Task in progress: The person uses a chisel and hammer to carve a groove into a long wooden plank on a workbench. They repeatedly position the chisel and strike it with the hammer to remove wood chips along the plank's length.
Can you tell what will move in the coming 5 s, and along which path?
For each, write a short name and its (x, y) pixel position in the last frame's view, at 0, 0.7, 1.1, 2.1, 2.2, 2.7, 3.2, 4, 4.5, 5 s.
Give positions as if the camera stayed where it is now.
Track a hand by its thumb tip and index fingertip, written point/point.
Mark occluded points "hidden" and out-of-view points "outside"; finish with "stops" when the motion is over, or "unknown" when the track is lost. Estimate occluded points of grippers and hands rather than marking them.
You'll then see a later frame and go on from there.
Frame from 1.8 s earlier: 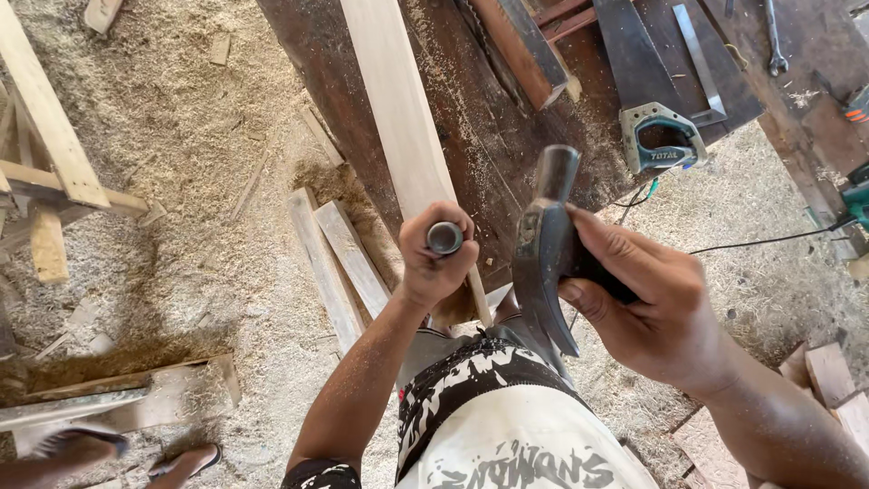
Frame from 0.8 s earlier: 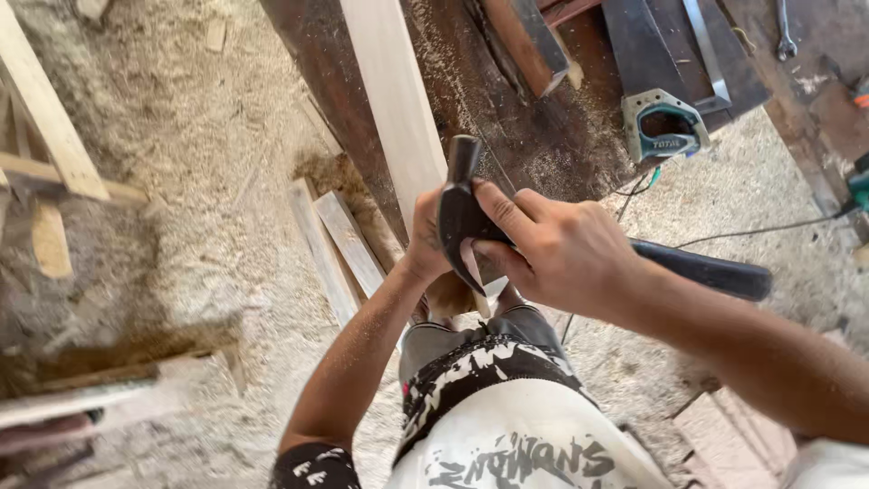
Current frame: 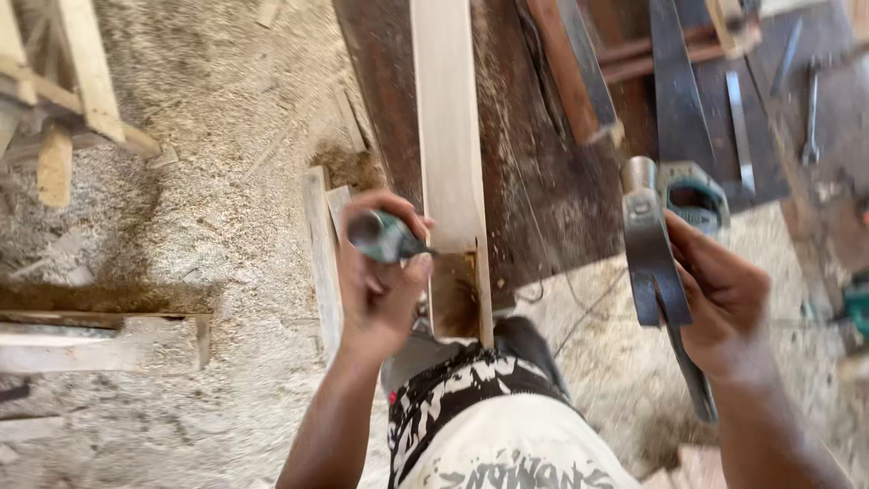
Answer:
black-handled claw hammer: (665, 285) (771, 209) (852, 215) (645, 312) (590, 281) (619, 260) (480, 215) (433, 190) (303, 204) (87, 251)
teal-handled chisel: (394, 242) (528, 321) (518, 306) (499, 265) (498, 267) (352, 364) (293, 291) (340, 306) (335, 299) (335, 286)
left hand: (421, 249)/(402, 227) (565, 316)/(554, 324) (542, 315)/(523, 286) (537, 273)/(509, 245) (535, 265)/(511, 244) (375, 348)/(353, 341) (298, 282)/(278, 276) (324, 298)/(317, 295) (342, 285)/(336, 287) (348, 272)/(337, 270)
right hand: (664, 262)/(659, 217) (770, 185)/(755, 213) (819, 224)/(806, 233) (616, 305)/(617, 247) (603, 292)/(599, 239) (602, 260)/(602, 234) (488, 240)/(453, 188) (432, 200)/(417, 170) (311, 212)/(265, 210) (107, 279)/(69, 274)

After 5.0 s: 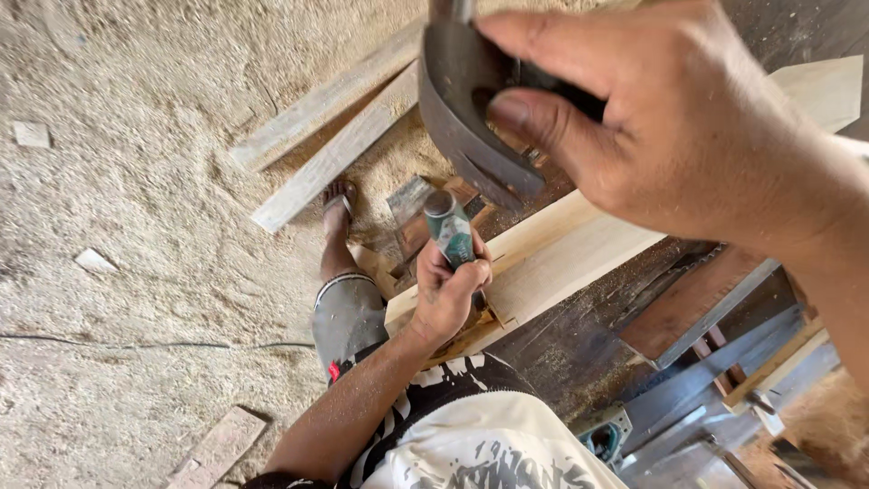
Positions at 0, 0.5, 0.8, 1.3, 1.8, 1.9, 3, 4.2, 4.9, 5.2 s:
black-handled claw hammer: (543, 88) (535, 162) (501, 105) (524, 132) (615, 170) (650, 187) (548, 199) (522, 147) (556, 162) (581, 158)
teal-handled chisel: (459, 251) (475, 247) (475, 252) (472, 257) (372, 265) (307, 263) (435, 270) (469, 258) (477, 251) (454, 274)
left hand: (481, 261)/(479, 249) (493, 265)/(494, 261) (496, 265)/(492, 257) (494, 272)/(490, 266) (387, 277)/(384, 264) (330, 263)/(321, 254) (473, 270)/(473, 272) (487, 267)/(484, 271) (493, 266)/(490, 262) (472, 294)/(467, 268)
right hand: (501, 124)/(484, 51) (459, 192)/(445, 135) (361, 148)/(343, 67) (397, 160)/(380, 94) (610, 197)/(544, 142) (679, 216)/(600, 147) (468, 237)/(440, 124) (380, 187)/(378, 125) (423, 177)/(427, 142) (585, 186)/(512, 134)

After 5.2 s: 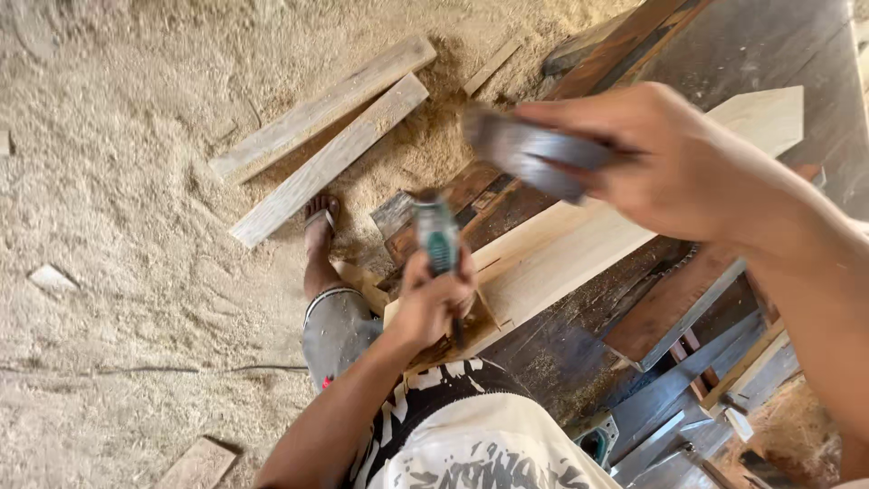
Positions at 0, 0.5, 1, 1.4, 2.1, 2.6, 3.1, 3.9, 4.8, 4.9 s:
black-handled claw hammer: (570, 152) (710, 315) (570, 380) (540, 386) (525, 370) (525, 370) (525, 370) (525, 343) outside outside
teal-handled chisel: (443, 265) (456, 357) (367, 322) (465, 356) (307, 267) (340, 276) (385, 313) (427, 370) (529, 365) (521, 366)
long pale notched wooden plank: (591, 231) (591, 231) (591, 231) (611, 246) (583, 235) (591, 245) (600, 269) (635, 318) stops
left hand: (461, 284)/(456, 259) (453, 357)/(475, 331) (383, 318)/(382, 296) (455, 379)/(489, 346) (311, 295)/(314, 280) (345, 295)/(347, 290) (382, 349)/(392, 304) (460, 384)/(455, 375) (532, 388)/(532, 388) (528, 387)/(533, 386)
right hand: (581, 176)/(512, 125) (713, 320)/(695, 293) (575, 364)/(591, 335) (555, 371)/(575, 351) (405, 340)/(407, 333) (411, 343)/(407, 335) (407, 349)/(404, 339) (508, 349)/(537, 343) outside outside

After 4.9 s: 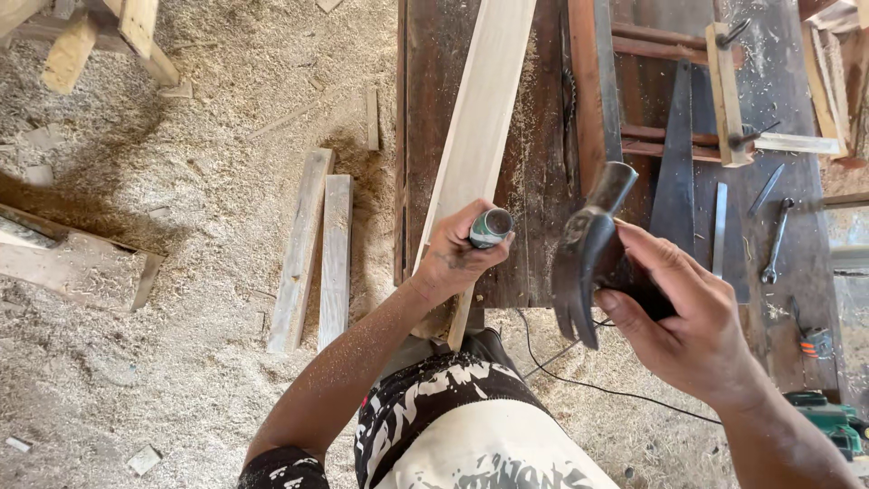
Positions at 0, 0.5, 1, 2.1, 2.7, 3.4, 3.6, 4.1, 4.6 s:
black-handled claw hammer: (618, 269) (595, 264) (558, 263) (629, 244) (603, 260) (572, 256) (565, 268) (583, 280) (564, 255)
teal-handled chisel: (483, 234) (480, 234) (477, 243) (426, 266) (475, 241) (476, 236) (472, 246) (366, 338) (376, 338)
left hand: (508, 240)/(502, 235) (505, 246)/(498, 237) (511, 256)/(514, 233) (457, 282)/(446, 284) (499, 250)/(493, 245) (509, 254)/(516, 225) (504, 262)/(507, 244) (390, 342)/(395, 318) (388, 361)/(408, 344)
right hand: (603, 293)/(622, 220) (584, 310)/(602, 219) (543, 281)/(537, 212) (607, 285)/(616, 208) (580, 307)/(599, 221) (540, 280)/(539, 210) (538, 287)/(532, 218) (564, 288)/(576, 254) (556, 256)/(563, 240)

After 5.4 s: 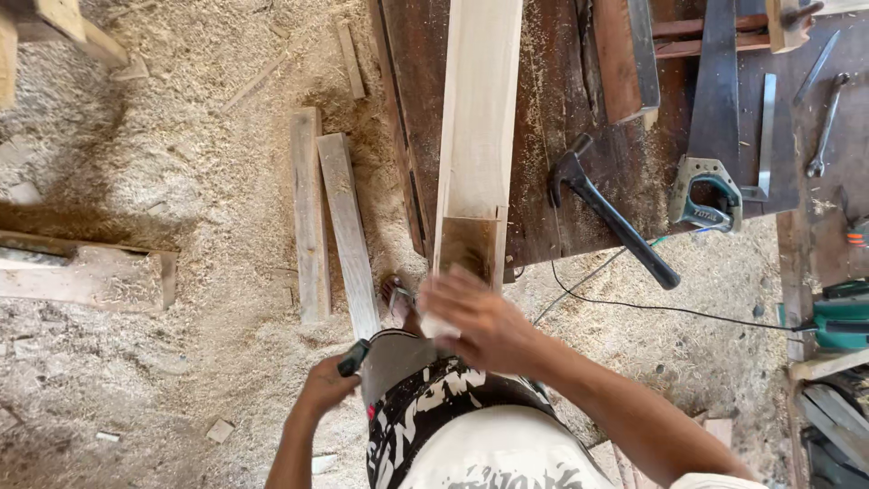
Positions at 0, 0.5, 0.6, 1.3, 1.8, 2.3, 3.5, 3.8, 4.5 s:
black-handled claw hammer: (608, 215) (608, 215) (608, 215) (608, 215) (631, 181) (645, 178) (614, 170) (611, 171) (632, 164)
teal-handled chisel: (349, 364) (326, 381) (331, 375) (333, 368) (401, 366) (428, 321) (430, 292) (436, 286) (438, 329)
long pale notched wooden plank: (479, 102) (479, 102) (479, 102) (479, 102) (479, 102) (486, 68) (491, 64) (501, 60) (506, 70)
left hand: (359, 375)/(357, 365) (341, 392)/(337, 387) (345, 388)/(339, 383) (352, 372)/(346, 371) (411, 338)/(405, 331) (446, 294)/(432, 293) (460, 284)/(437, 284) (477, 256)/(426, 249) (478, 293)/(434, 292)
right hand: (424, 349)/(406, 302) (490, 290)/(489, 272) (500, 277)/(509, 264) (523, 287)/(527, 266) (586, 205)/(598, 181) (592, 193)/(604, 180) (580, 186)/(601, 182) (580, 185)/(599, 182) (581, 179)/(598, 173)

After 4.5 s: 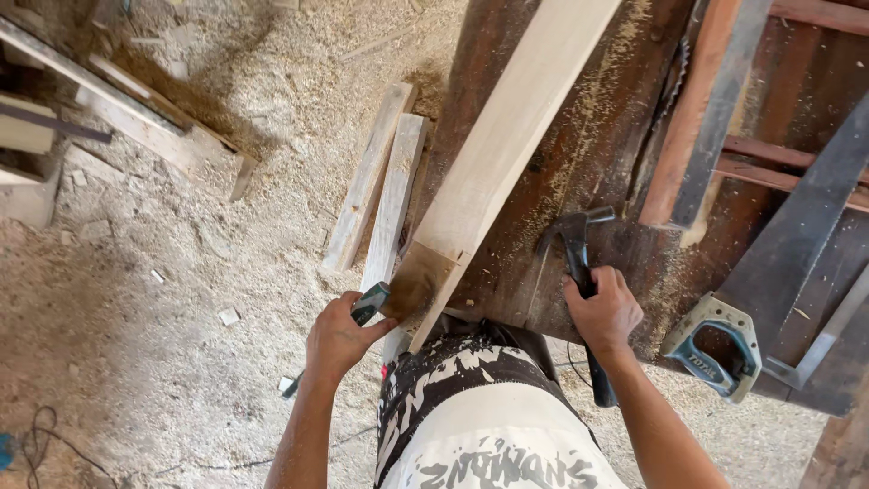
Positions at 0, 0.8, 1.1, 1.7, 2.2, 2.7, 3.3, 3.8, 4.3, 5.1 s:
black-handled claw hammer: (587, 296) (565, 303) (558, 306) (579, 302) (582, 304) (588, 317) (615, 346) (625, 330) (586, 297) (627, 279)
teal-handled chisel: (342, 333) (354, 307) (355, 303) (360, 311) (366, 317) (343, 312) (358, 363) (337, 303) (490, 183) (390, 242)
long pale notched wooden plank: (509, 143) (506, 144) (496, 152) (503, 155) (509, 145) (519, 149) (508, 179) (507, 159) (565, 119) (546, 122)
left hand: (394, 324)/(365, 301) (382, 308)/(378, 301) (376, 317)/(371, 309) (389, 312)/(386, 301) (397, 319)/(395, 298) (378, 330)/(358, 304) (373, 360)/(348, 335) (356, 311)/(340, 278) (555, 178)/(511, 115) (419, 263)/(401, 250)
right hand: (568, 278)/(589, 282) (559, 287)/(582, 290) (560, 289)/(584, 294) (568, 288)/(590, 292) (566, 294)/(587, 298) (568, 295)/(586, 301) (572, 323)/(590, 316) (571, 322)/(595, 319) (575, 327)/(586, 334) (591, 306)/(624, 310)

